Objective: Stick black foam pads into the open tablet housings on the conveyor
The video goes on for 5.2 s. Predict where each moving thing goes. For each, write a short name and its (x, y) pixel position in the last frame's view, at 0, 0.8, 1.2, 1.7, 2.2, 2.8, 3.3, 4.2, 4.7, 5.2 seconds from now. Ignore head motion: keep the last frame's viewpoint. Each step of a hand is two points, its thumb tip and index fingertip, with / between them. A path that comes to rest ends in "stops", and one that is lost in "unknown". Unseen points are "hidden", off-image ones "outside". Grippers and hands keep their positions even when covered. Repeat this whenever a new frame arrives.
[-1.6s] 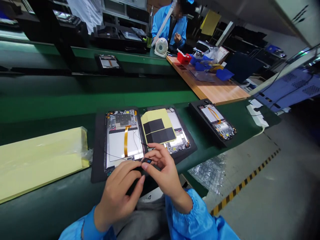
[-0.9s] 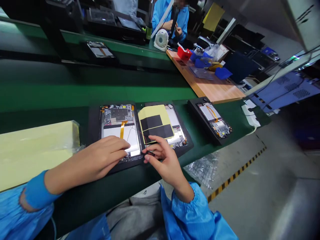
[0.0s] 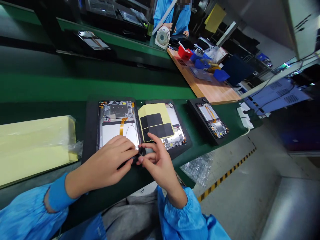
small black speaker module with wire: (141, 153) (135, 154) (133, 152) (132, 155) (133, 155) (132, 154) (134, 152) (132, 154) stops
small black tape piece: hidden (138, 139) (139, 131) (133, 127) (128, 122) hidden hidden (127, 136) (130, 138) (129, 138)
left hand: (132, 156)/(136, 159) (120, 148)/(124, 154) (119, 148)/(126, 153) (118, 147)/(125, 152) (122, 146)/(125, 152) stops
right hand: (138, 160)/(146, 135) (137, 155)/(138, 140) (135, 155)/(141, 132) (136, 156)/(132, 126) (136, 155)/(130, 121) (136, 151)/(142, 117) (136, 154)/(131, 133) (134, 155)/(124, 137) (134, 156)/(126, 139) (134, 157)/(126, 141)

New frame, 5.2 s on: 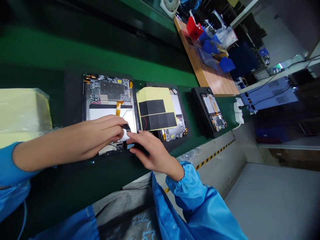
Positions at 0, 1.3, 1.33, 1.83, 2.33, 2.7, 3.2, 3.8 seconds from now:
left hand: (116, 136)/(120, 141) (127, 132)/(130, 134) (128, 131)/(130, 132) (119, 154)/(125, 149) (121, 154)/(129, 149) (121, 156)/(132, 152) (123, 145)/(135, 149) (113, 140)/(134, 150)
right hand: (132, 149)/(123, 132) (136, 156)/(133, 147) (135, 157)/(133, 147) (128, 136)/(132, 116) (136, 131)/(137, 112) (139, 136)/(142, 112) (141, 129)/(146, 111) (132, 115)/(142, 101)

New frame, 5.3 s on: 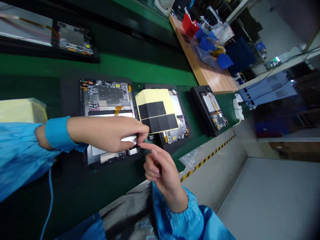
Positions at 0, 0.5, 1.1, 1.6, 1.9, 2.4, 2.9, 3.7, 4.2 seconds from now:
left hand: (131, 143)/(136, 146) (129, 143)/(135, 145) (131, 143)/(136, 146) (133, 143)/(140, 145) (133, 146)/(139, 146) (134, 143)/(139, 145) (114, 160)/(133, 152) (129, 158)/(134, 150) (140, 129)/(139, 134)
right hand: (151, 148)/(140, 145) (152, 151)/(140, 146) (152, 149)/(140, 146) (141, 151)/(137, 145) (139, 143)/(140, 146) (140, 141)/(147, 139) (140, 156)/(131, 147) (137, 129)/(135, 126) (139, 120)/(138, 120)

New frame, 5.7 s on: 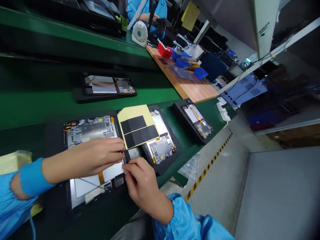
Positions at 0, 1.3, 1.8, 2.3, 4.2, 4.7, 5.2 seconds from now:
black rectangular foam pad: (137, 123) (137, 123) (143, 121) (146, 120) (123, 178) (125, 217) (86, 197)
left hand: (119, 157)/(119, 165) (142, 139)/(148, 133) (142, 139)/(149, 133) (142, 140)/(149, 131) (143, 157)/(153, 158) unknown
right hand: (126, 173)/(118, 171) (148, 116)/(145, 117) (147, 117)/(146, 119) (149, 115)/(148, 117) (119, 169)/(123, 157) (118, 176)/(128, 175) (144, 146)/(147, 141)

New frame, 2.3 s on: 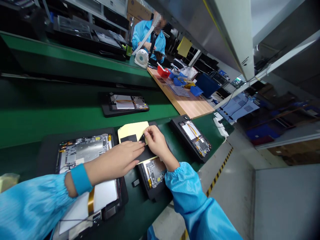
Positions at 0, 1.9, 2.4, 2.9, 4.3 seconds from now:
black rectangular foam pad: (142, 138) (105, 230) hidden outside (86, 165)
narrow black foam strip: hidden hidden hidden (135, 168) (140, 163)
left hand: (138, 159)/(145, 149) (137, 180)/(148, 182) unknown
right hand: (146, 132)/(145, 134) (109, 200)/(116, 185) (108, 210)/(118, 209) (137, 172)/(141, 165) (140, 169)/(145, 165)

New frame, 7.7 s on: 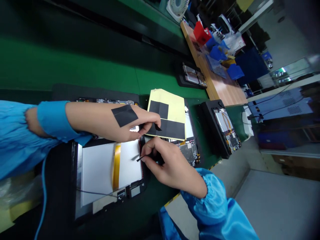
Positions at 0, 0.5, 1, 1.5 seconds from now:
black rectangular foam pad: (125, 115) (128, 119) (131, 122) (135, 126)

